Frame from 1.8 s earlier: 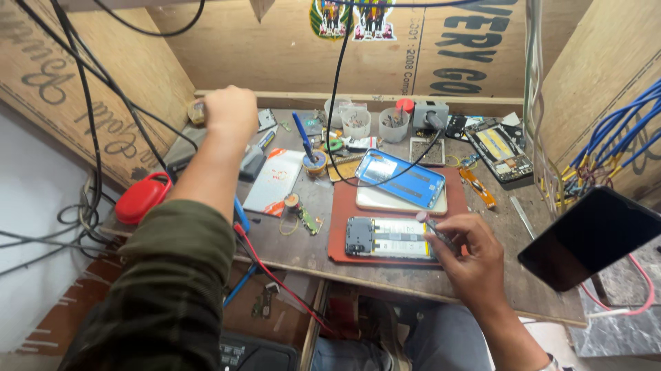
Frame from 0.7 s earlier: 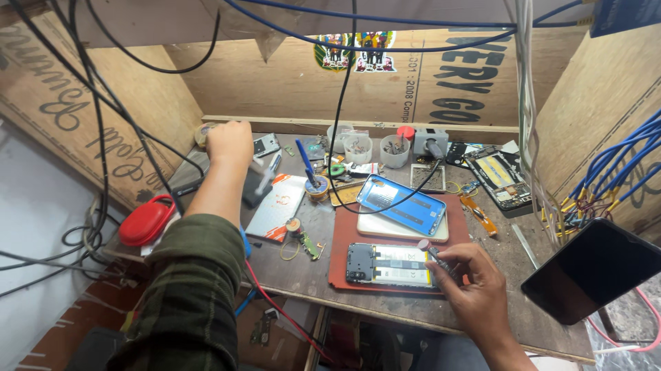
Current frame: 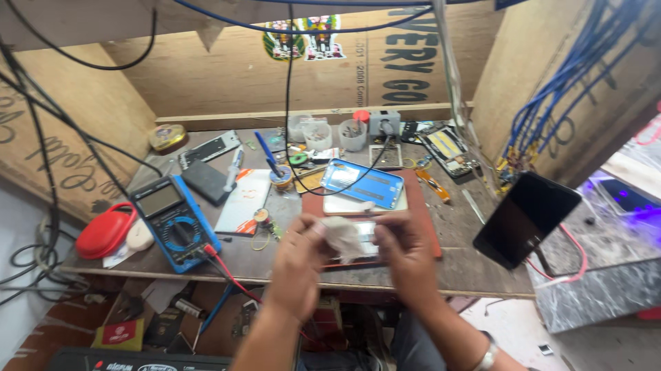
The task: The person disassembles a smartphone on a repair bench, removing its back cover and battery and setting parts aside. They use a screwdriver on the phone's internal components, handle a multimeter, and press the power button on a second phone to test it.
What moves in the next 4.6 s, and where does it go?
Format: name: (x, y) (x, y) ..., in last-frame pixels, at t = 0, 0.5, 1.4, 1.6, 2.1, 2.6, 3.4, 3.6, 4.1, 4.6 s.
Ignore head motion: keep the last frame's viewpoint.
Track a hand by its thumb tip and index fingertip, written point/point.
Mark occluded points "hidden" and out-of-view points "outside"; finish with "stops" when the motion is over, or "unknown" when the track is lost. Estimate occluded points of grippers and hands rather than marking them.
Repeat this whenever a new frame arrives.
precision screwdriver with pink cap: (383, 235) (368, 234) (353, 247) (350, 240) (371, 254) (365, 261) (392, 265) (372, 262) (363, 271) (363, 262)
small white cleaning cloth: (343, 237) (363, 250) (369, 266) (365, 274) (371, 270) (371, 280) (392, 271) (374, 277) (371, 287) (368, 277)
left hand: (320, 228)/(328, 225) (371, 264)/(369, 245) (363, 266)/(378, 259) (349, 253)/(372, 260) (367, 273)/(371, 267) (356, 276)/(376, 277) (376, 283)/(395, 261) (360, 283)/(376, 269) (359, 278)/(381, 280) (364, 282)/(368, 274)
right hand: (379, 230)/(377, 225) (375, 230)/(364, 230) (373, 238)/(360, 246) (379, 258)/(358, 247) (387, 267)/(375, 265) (373, 297)/(382, 260) (382, 273)/(397, 266) (374, 292)/(371, 263) (375, 287)/(368, 274) (383, 287)/(386, 261)

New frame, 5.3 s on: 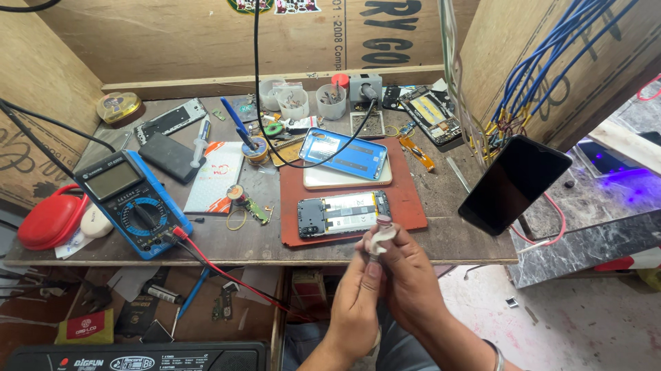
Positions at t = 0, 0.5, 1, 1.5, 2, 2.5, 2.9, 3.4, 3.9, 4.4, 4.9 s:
precision screwdriver with pink cap: (378, 241) (409, 277) (364, 258) (374, 266) (377, 271) (358, 259) (355, 257) (354, 258) (362, 258) (344, 237) (347, 251)
small white cleaning cloth: (379, 241) (431, 280) (371, 248) (381, 236) (397, 248) (379, 238) (355, 271) (354, 247) (353, 249) (341, 254) (355, 274)
left hand: (370, 264)/(381, 268) (384, 299)/(390, 337) (359, 270)/(366, 277) (366, 272)/(374, 300) (378, 282)/(364, 282) (347, 270)/(362, 292) (351, 279)/(368, 280) (352, 272)/(372, 286) (343, 261)/(354, 296) (328, 260)/(358, 257) (339, 266)/(360, 284)
right hand: (385, 239)/(372, 238) (423, 279)/(414, 278) (375, 249)/(377, 248) (399, 230)/(384, 223) (396, 241)/(384, 250) (388, 233)/(366, 222) (361, 275)/(349, 266) (366, 265)/(352, 260) (377, 255)/(366, 231) (353, 284)/(341, 263) (370, 299)/(371, 285)

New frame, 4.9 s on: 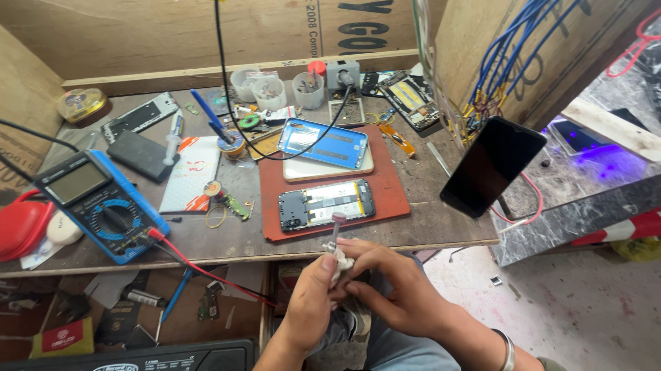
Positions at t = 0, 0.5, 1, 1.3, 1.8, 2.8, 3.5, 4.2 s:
precision screwdriver with pink cap: (333, 241) (240, 214) (220, 209) (223, 210) (224, 210) stops
small white cleaning cloth: (341, 264) (258, 220) (238, 213) (240, 214) stops
black Oppo smartphone: (493, 167) (489, 171) (488, 172) (491, 173) (492, 173) (425, 195) (408, 185) (408, 187)
left hand: (325, 257)/(347, 274) (250, 225)/(263, 239) (227, 216)/(244, 236) (230, 217)/(247, 236) (234, 216)/(249, 239) (234, 217)/(251, 236) stops
right hand: (358, 287)/(357, 274) (482, 188)/(530, 181) (484, 189)/(509, 185) (483, 193)/(526, 183) (484, 192)/(522, 182) (478, 189)/(408, 176) (441, 173)/(389, 169) (442, 178)/(390, 168)

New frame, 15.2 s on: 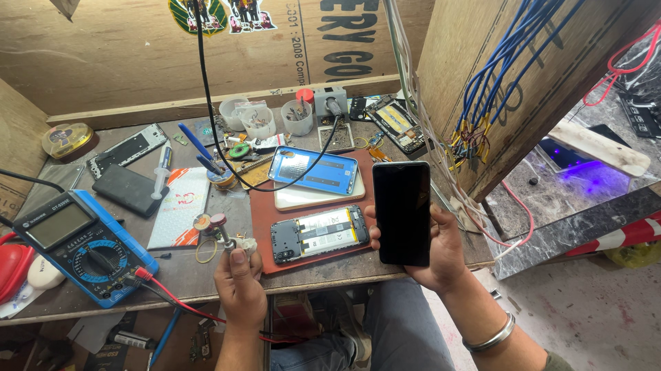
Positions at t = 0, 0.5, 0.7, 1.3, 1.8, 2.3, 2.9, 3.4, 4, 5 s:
precision screwdriver with pink cap: (228, 244) (229, 244) (230, 243) (227, 243) (223, 241) (222, 241) (224, 242) (299, 277) (427, 204) (374, 191)
small white cleaning cloth: (246, 244) (247, 244) (248, 244) (245, 244) (241, 241) (241, 243) (242, 243) (306, 268) (290, 282) (229, 236)
black Oppo smartphone: (403, 214) (402, 213) (402, 213) (404, 211) (438, 227) (485, 201) (480, 193) (487, 189) stops
left hand: (236, 251)/(255, 263) (236, 252)/(255, 264) (236, 252)/(255, 264) (235, 251)/(251, 261) (231, 248)/(246, 265) (231, 249)/(246, 265) (232, 249)/(249, 266) (310, 277)/(316, 277) (301, 280)/(285, 299) (327, 256)/(302, 208)
right hand: (436, 204)/(382, 194) (437, 203)/(382, 194) (436, 203)/(382, 196) (420, 207)/(382, 198) (450, 224)/(441, 203) (486, 211)/(488, 202) (492, 210)/(512, 190) (373, 298)/(363, 266) (442, 190)/(418, 190) (369, 201)/(393, 159)

